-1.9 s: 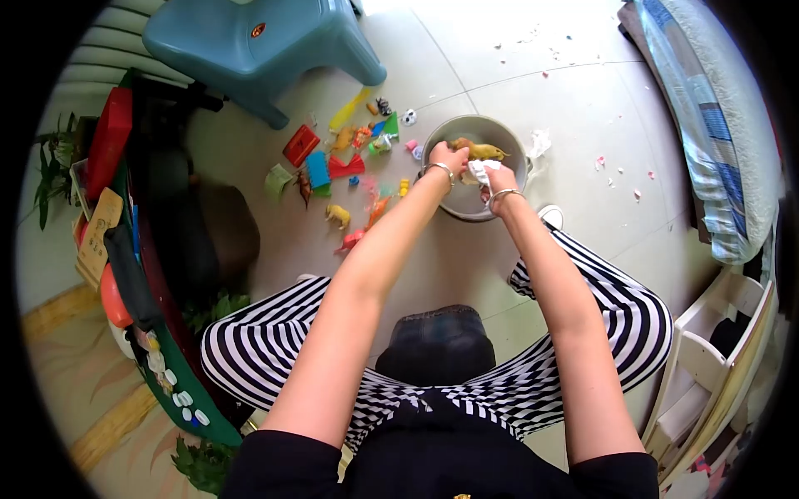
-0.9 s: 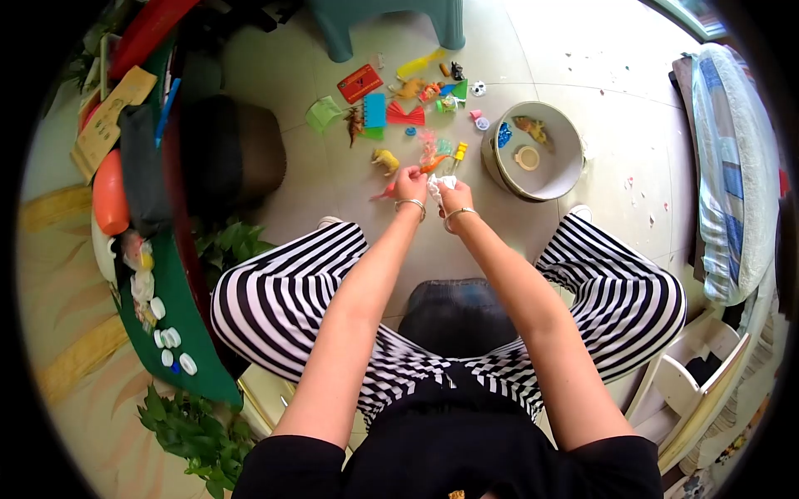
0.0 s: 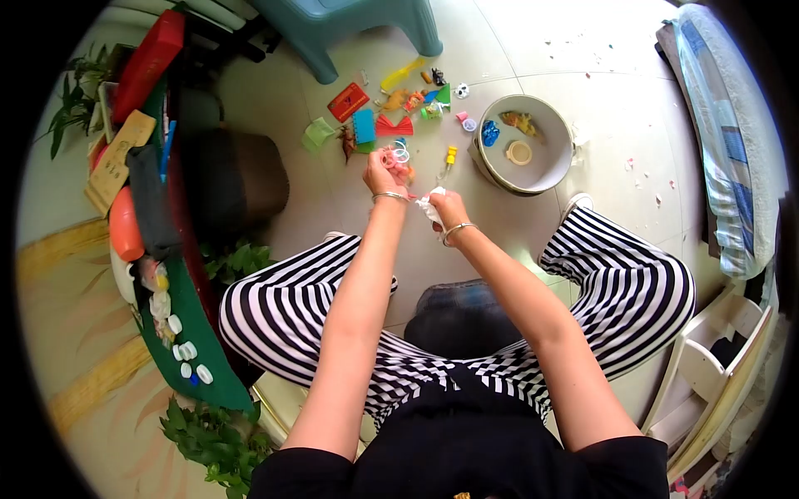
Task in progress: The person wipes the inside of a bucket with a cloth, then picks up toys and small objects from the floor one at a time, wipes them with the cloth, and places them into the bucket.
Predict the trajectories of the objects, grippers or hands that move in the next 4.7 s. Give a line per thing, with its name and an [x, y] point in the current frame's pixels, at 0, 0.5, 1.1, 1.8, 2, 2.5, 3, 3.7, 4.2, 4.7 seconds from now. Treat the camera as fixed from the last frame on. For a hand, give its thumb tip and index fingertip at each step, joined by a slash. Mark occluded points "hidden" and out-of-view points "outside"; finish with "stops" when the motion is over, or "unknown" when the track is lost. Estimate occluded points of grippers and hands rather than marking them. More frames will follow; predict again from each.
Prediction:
white cloth: [431, 205] [450, 224] [500, 213] [519, 194] [500, 208] [467, 198] [462, 181] [465, 196] [511, 192] [473, 195]
bunch of colorful plastic rings: [397, 156] [424, 155] [490, 149] [510, 174] [514, 157] stops
left hand: [381, 148]/[388, 148] [381, 155]/[399, 160] [465, 172]/[467, 170] [496, 189]/[492, 182] [468, 206]/[467, 202] [433, 186]/[432, 184] [441, 175]/[437, 171] [451, 170]/[451, 169] [508, 168]/[506, 163] [453, 179]/[452, 177]
right hand: [428, 198]/[426, 200] [436, 207]/[431, 211] [498, 192]/[496, 195] [516, 179]/[513, 184] [489, 195]/[487, 199] [452, 191]/[454, 198] [449, 176]/[449, 183] [457, 182]/[458, 183] [511, 176]/[510, 176] [470, 180]/[470, 183]

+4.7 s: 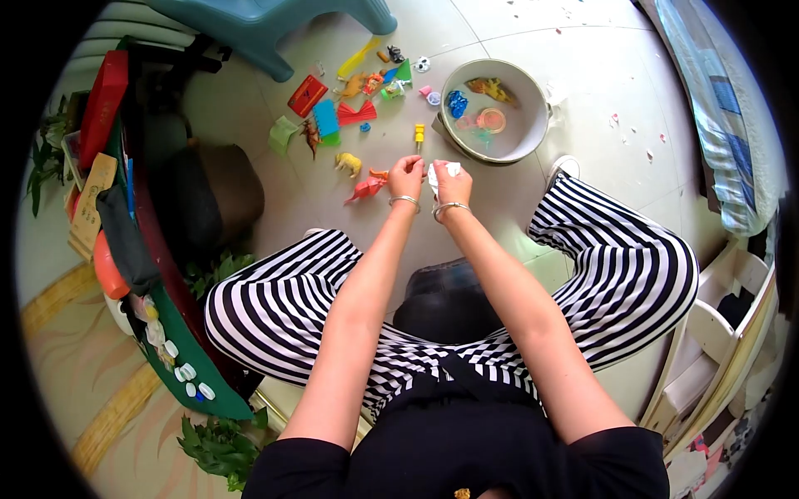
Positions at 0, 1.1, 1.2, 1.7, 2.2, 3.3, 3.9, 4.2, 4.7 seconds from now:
white cloth: [442, 173] [413, 144] [416, 137] [518, 182] [517, 183] [498, 188] [489, 190] [486, 202] [505, 168]
small yellow-handled screwdriver: [419, 132] [408, 123] [412, 115] [466, 115] [453, 133] [436, 121] [434, 114] [431, 118] [477, 108]
left hand: [421, 159]/[420, 157] [401, 142]/[405, 139] [401, 138]/[404, 136] [461, 187]/[469, 188] [455, 210]/[464, 194] [448, 195]/[464, 187] [450, 185]/[453, 180] [455, 180]/[452, 179] [492, 144]/[488, 143]
right hand: [437, 159]/[437, 162] [402, 140]/[405, 144] [402, 134]/[408, 137] [479, 180]/[482, 176] [486, 176]/[474, 154] [491, 183]/[490, 166] [474, 195]/[473, 189] [472, 211]/[474, 210] [492, 159]/[493, 160]

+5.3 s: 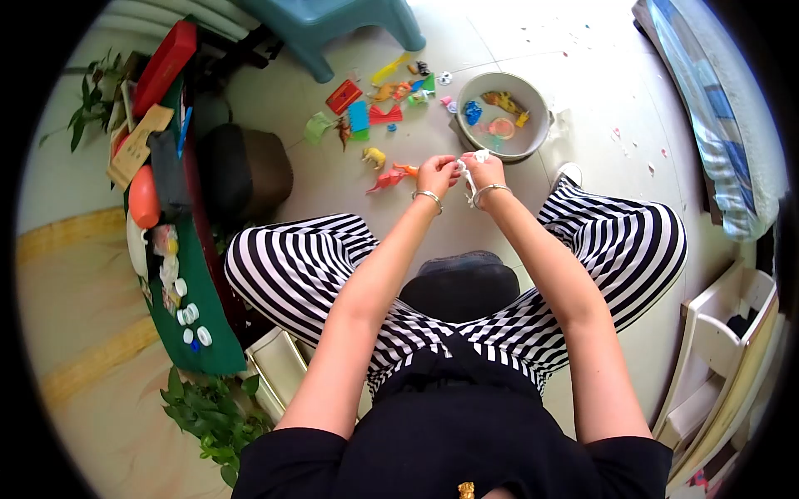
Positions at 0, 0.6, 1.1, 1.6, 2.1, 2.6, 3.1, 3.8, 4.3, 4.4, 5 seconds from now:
white cloth: [472, 168] [396, 175] [405, 180] [422, 134] [419, 121] [429, 74] [442, 98] [404, 92] [404, 99] [432, 63] [420, 70]
red toy triceratops: [387, 180] [385, 179] [395, 179] [413, 144] [425, 163] [414, 146] [406, 130] [401, 132] [384, 123] [385, 117] [400, 116]
left hand: [453, 162]/[455, 158] [379, 183]/[383, 186] [385, 168]/[388, 168] [403, 114]/[418, 113] [410, 128]/[431, 128] [391, 114]/[417, 122] [376, 109]/[401, 111] [373, 104]/[401, 113] [352, 93]/[386, 103] [354, 93]/[386, 101] [360, 93]/[392, 86]
right hand: [462, 157]/[463, 156] [389, 179]/[392, 171] [399, 188]/[404, 184] [414, 126]/[420, 116] [419, 111]/[418, 100] [424, 79]/[420, 67] [423, 59]/[425, 75] [405, 87]/[397, 75] [402, 76]/[400, 67] [420, 72]/[421, 65] [420, 68]/[414, 58]

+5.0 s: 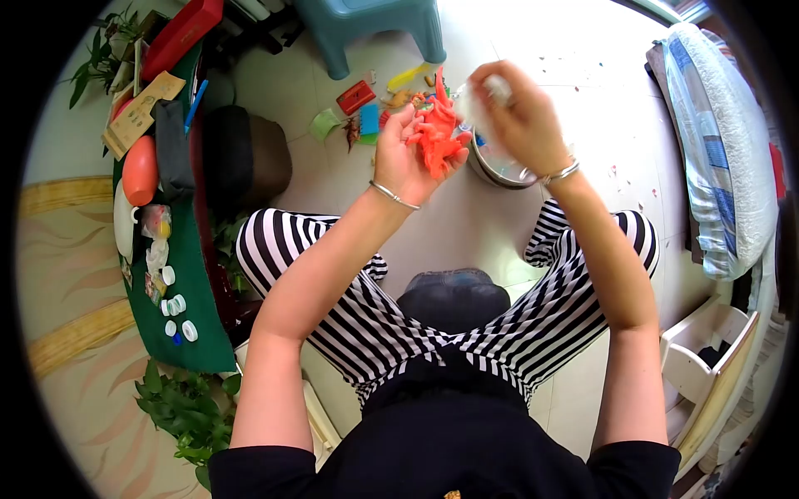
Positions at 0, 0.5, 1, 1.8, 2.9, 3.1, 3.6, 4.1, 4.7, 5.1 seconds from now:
white cloth: [484, 97] [479, 120] [481, 122] [512, 162] [511, 162] [487, 170] [424, 181] [428, 184] [472, 129] [488, 143]
red toy triceratops: [437, 132] [426, 123] [420, 131] [458, 154] [482, 133] [486, 140] [486, 140] [486, 140] hidden hidden
orange long-necked toy dinosaur: [415, 180] [415, 180] [415, 180] [415, 180] [415, 180] [415, 180] [412, 181] [420, 185] [449, 112] [458, 120]
left hand: [414, 104]/[445, 103] [404, 95]/[429, 102] [402, 107]/[421, 111] [454, 135]/[467, 136] [497, 147]/[490, 139] [466, 163]/[460, 155] [407, 192]/[404, 191] [418, 180]/[419, 181] [442, 111]/[450, 117] [450, 116]/[464, 117]
right hand: [484, 95]/[481, 84] [478, 130]/[465, 111] [487, 123]/[473, 109] [494, 146]/[492, 152] [506, 150]/[505, 153] [480, 155]/[480, 158] [418, 178]/[422, 178] [420, 186]/[425, 182] [449, 131]/[453, 132] [475, 133]/[473, 117]

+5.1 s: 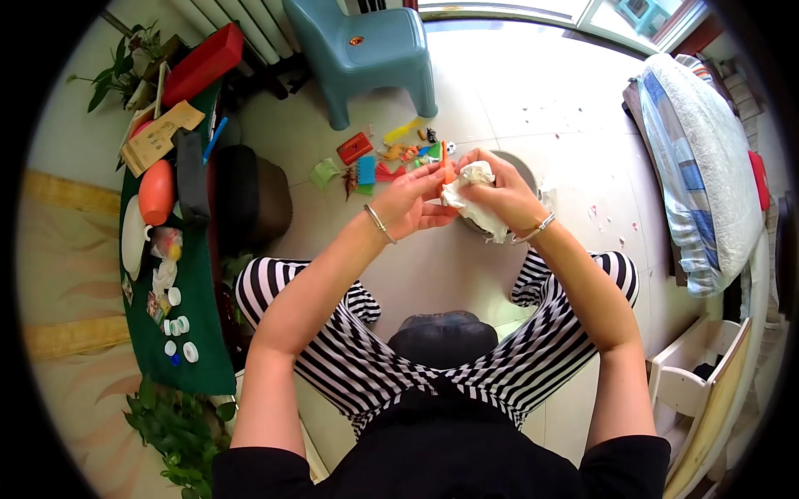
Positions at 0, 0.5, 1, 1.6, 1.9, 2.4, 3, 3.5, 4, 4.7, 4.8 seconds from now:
white cloth: [472, 191] [481, 149] [464, 181] [469, 167] [481, 147] [462, 170] [473, 164] [459, 195] [476, 223] [519, 217] [521, 216]
orange long-necked toy dinosaur: [448, 172] [452, 194] [445, 194] [452, 196] [444, 192] [427, 186] [425, 180] [414, 179] [439, 199] [492, 188] [495, 196]
left hand: [442, 169]/[453, 169] [447, 188]/[456, 184] [444, 185]/[452, 182] [450, 196]/[451, 184] [437, 179]/[453, 185] [424, 173]/[445, 178] [422, 174]/[438, 171] [407, 171]/[418, 164] [438, 190]/[447, 183] [498, 191]/[495, 187] [498, 195]/[492, 190]
right hand: [461, 183]/[460, 170] [484, 157]/[481, 139] [473, 179]/[461, 162] [480, 168]/[461, 151] [487, 156]/[472, 135] [476, 171]/[459, 153] [481, 169]/[466, 151] [471, 186]/[460, 173] [466, 211]/[461, 210] [512, 202]/[504, 199] [513, 202]/[508, 204]

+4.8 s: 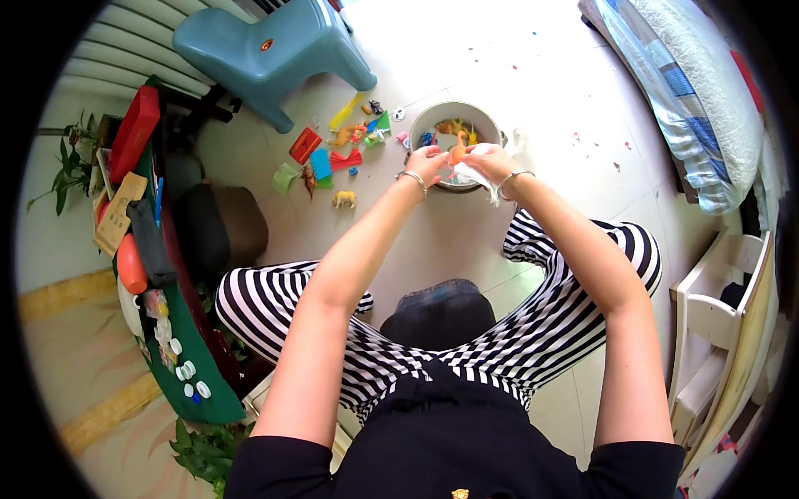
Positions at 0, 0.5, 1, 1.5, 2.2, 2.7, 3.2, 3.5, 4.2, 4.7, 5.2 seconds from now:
white cloth: [476, 171] [407, 208] [350, 205] [356, 197] [363, 176] [339, 178] [340, 159] [349, 134] [345, 153] [366, 161] [366, 164]
orange long-necked toy dinosaur: [458, 151] [477, 157] [477, 157] [477, 157] hidden hidden hidden hidden hidden hidden hidden
yellow toy animal: [345, 198] [345, 198] [342, 197] [354, 201] [380, 187] [383, 192] [369, 177] [353, 164] [354, 171] [345, 170] [345, 162]
left hand: [448, 154]/[442, 149] [384, 192]/[384, 185] [336, 215]/[335, 216] [336, 196]/[342, 201] [352, 160]/[361, 156] [348, 159]/[358, 149] [332, 160]/[348, 151] [312, 153]/[332, 146] [317, 153]/[346, 150] [317, 155]/[335, 151] [309, 151]/[325, 147]
right hand: [461, 159]/[458, 162] [388, 195]/[391, 198] [341, 200]/[345, 193] [347, 203]/[356, 197] [361, 169]/[357, 154] [343, 162]/[336, 147] [342, 154]/[333, 140] [348, 145]/[342, 129] [350, 167]/[338, 151] [362, 161]/[360, 149] [365, 171]/[351, 159]

